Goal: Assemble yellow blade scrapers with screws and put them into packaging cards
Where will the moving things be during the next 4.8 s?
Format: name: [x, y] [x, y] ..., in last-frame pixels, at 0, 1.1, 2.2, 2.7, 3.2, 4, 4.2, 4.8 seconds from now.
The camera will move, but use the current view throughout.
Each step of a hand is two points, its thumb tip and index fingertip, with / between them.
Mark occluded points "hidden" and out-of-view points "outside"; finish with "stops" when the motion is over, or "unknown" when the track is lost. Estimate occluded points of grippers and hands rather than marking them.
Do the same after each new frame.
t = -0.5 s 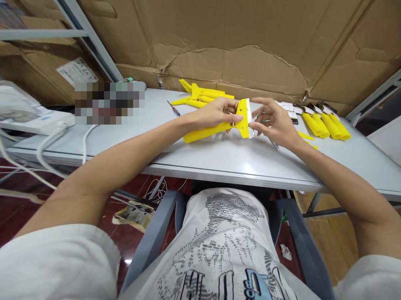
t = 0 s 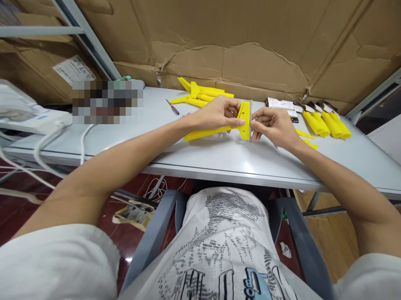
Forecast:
yellow blade scraper: [228, 126] [229, 126] [231, 120] [229, 116] [208, 76] [212, 85] [215, 91] [232, 118]
small metal screw: hidden hidden hidden hidden hidden hidden [214, 125] [254, 102]
left hand: [250, 128]/[244, 122] [252, 129]/[244, 124] [254, 120]/[245, 121] [252, 110]/[242, 115] [226, 57]/[219, 67] [224, 68]/[217, 77] [232, 74]/[224, 83] [253, 116]/[243, 115]
right hand: [244, 124]/[249, 123] [241, 134]/[248, 135] [242, 129]/[250, 132] [243, 127]/[253, 132] [236, 136]/[233, 138] [211, 121]/[208, 123] [219, 124]/[215, 125] [251, 108]/[254, 106]

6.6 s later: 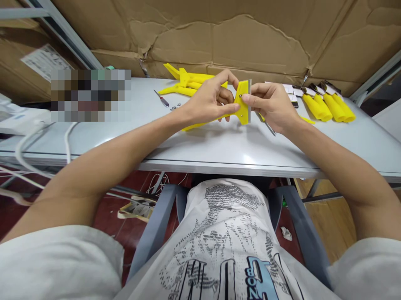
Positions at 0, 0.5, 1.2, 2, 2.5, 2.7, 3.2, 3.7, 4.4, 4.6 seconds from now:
yellow blade scraper: [229, 112] [212, 82] [210, 95] [226, 118] [227, 114] [227, 114] [231, 111] [235, 106] [236, 111] [236, 107]
small metal screw: hidden hidden [225, 129] [239, 102] [240, 97] [239, 97] [239, 97] hidden hidden hidden
left hand: [244, 112]/[237, 92] [231, 61]/[221, 63] [234, 81]/[221, 80] [246, 112]/[239, 107] [248, 108]/[238, 104] [249, 108]/[237, 103] [248, 107]/[238, 103] [246, 105]/[235, 107] [241, 109]/[229, 118] [241, 106]/[230, 114]
right hand: [239, 96]/[242, 97] [232, 106]/[230, 115] [226, 132]/[228, 135] [239, 99]/[239, 102] [236, 96]/[240, 98] [236, 95]/[240, 97] [237, 96]/[242, 97] [238, 98]/[244, 95] [238, 113]/[248, 102] [254, 80]/[257, 89]

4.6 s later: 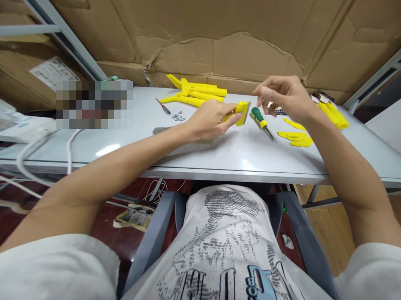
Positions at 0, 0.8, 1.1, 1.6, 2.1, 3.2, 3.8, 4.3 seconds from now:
yellow blade scraper: [236, 115] [239, 129] [239, 130] [239, 131] [240, 132] stops
green and yellow screwdriver: [262, 122] [262, 101] [262, 89] [261, 91] [256, 91] [251, 92] stops
left hand: [241, 115]/[230, 122] [238, 132]/[234, 125] [238, 133]/[232, 126] [236, 132]/[231, 128] [237, 133]/[234, 127] [237, 134]/[233, 130] [237, 133]/[233, 129] [237, 137]/[234, 130]

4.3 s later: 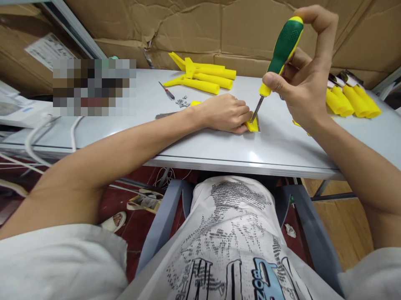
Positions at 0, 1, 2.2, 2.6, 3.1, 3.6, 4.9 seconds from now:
green and yellow screwdriver: [277, 58] [273, 57] [278, 58] [282, 61] [279, 61] [273, 61] [283, 65]

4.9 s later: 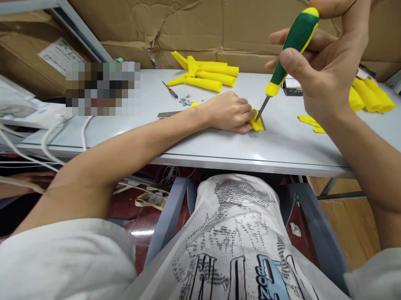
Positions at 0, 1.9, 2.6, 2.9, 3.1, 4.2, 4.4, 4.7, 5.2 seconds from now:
green and yellow screwdriver: [288, 58] [292, 44] [274, 66] [272, 69] [274, 66] [278, 68] [293, 54] [280, 63] [280, 64]
left hand: [252, 126]/[248, 116] [253, 129]/[255, 117] [253, 123]/[257, 116] [253, 123]/[257, 117] [252, 123]/[256, 117] [252, 123]/[256, 117] [252, 123]/[255, 117] [251, 120]/[255, 114] [251, 120]/[255, 113]
right hand: [278, 64]/outside [292, 61]/outside [275, 83]/[286, 19] [271, 85]/[285, 23] [273, 84]/[285, 21] [258, 89]/[292, 30] [287, 61]/[326, 4] [278, 75]/[296, 19] [277, 79]/[302, 17]

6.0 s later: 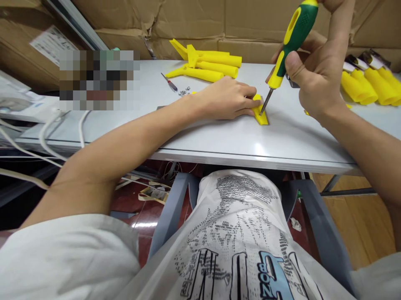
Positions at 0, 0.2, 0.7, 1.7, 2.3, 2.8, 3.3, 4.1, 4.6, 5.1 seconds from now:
green and yellow screwdriver: [289, 50] [286, 48] [290, 50] [290, 49] [290, 48] [290, 48] [293, 51] [297, 43] [295, 46] [290, 49]
right hand: [287, 66]/outside [285, 78]/outside [262, 75]/outside unknown

